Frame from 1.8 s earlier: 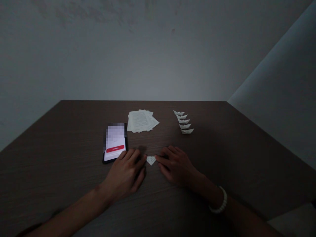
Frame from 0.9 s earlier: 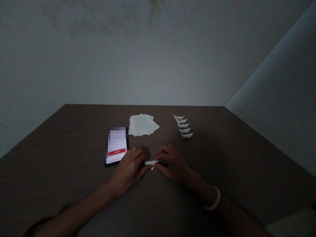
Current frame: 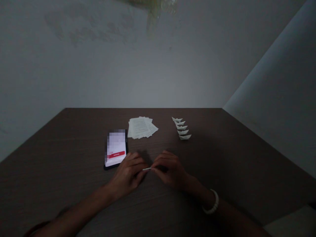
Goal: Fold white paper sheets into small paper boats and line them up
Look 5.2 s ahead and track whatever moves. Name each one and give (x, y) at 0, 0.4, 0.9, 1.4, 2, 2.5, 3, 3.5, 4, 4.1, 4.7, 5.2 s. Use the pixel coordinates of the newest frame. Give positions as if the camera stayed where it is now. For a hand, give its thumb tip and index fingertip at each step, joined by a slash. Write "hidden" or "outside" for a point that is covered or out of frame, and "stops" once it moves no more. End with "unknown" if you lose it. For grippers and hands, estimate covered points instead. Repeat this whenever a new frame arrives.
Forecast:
left hand: (148, 170)/(150, 172) (145, 170)/(150, 171) (144, 167)/(150, 163) (145, 165)/(148, 165) (145, 164)/(150, 163) (147, 166)/(153, 162) (147, 168)/(152, 165) (147, 168)/(153, 165) (147, 171)/(153, 172) (146, 174)/(153, 174) (145, 176)/(151, 174) (145, 176)/(150, 175)
right hand: (153, 169)/(153, 170) (153, 168)/(152, 169) (153, 164)/(154, 166) (154, 165)/(152, 167) (152, 167)/(151, 165) (151, 168)/(150, 165) (154, 166)/(149, 163) (155, 166)/(150, 164) stops

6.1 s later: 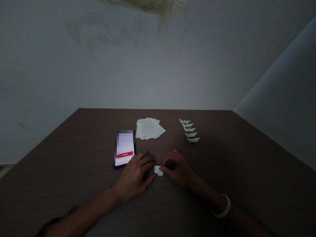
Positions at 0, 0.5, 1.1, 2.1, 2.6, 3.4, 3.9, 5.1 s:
left hand: (155, 174)/(158, 167) (155, 173)/(157, 172) (153, 169)/(155, 172) (153, 169)/(152, 174) (153, 170)/(157, 163) (153, 170)/(158, 172) (155, 171)/(159, 173) (153, 169)/(155, 166)
right hand: (161, 169)/(164, 167) (160, 170)/(163, 170) (160, 167)/(161, 168) (160, 166)/(160, 170) (159, 168)/(160, 170) (159, 170)/(159, 172) (161, 170)/(160, 173) (165, 168)/(163, 170)

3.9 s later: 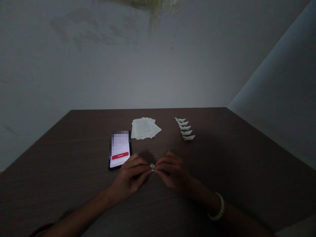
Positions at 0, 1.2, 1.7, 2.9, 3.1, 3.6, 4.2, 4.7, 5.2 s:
left hand: (150, 171)/(155, 173) (149, 169)/(151, 166) (150, 171)/(155, 167) (153, 175)/(156, 174) (152, 173)/(154, 174) (151, 171)/(154, 171) (151, 173)/(153, 178) (151, 172)/(153, 175) (153, 173)/(155, 176)
right hand: (157, 169)/(156, 173) (161, 168)/(159, 170) (162, 167)/(156, 164) (159, 172)/(158, 170) (157, 171)/(157, 169) (156, 170)/(158, 170) (156, 171)/(156, 174) (156, 170)/(159, 172) (155, 170)/(155, 172)

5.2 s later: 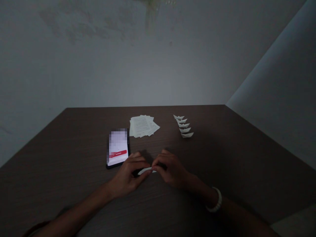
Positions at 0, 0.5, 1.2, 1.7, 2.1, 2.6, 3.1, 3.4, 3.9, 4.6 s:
left hand: (151, 170)/(153, 174) (151, 170)/(148, 179) (148, 168)/(143, 178) (150, 170)/(142, 180) (147, 168)/(151, 168) (144, 175)/(148, 172) (144, 176)/(149, 174) (144, 176)/(150, 175) (146, 173)/(151, 172) (147, 180)/(151, 177)
right hand: (153, 168)/(154, 170) (153, 167)/(155, 169) (156, 165)/(157, 168) (157, 165)/(157, 166) (158, 164)/(159, 165) (159, 167)/(151, 166) (161, 169)/(155, 169) (161, 168)/(155, 170) (161, 167)/(149, 165) (161, 166)/(154, 160)

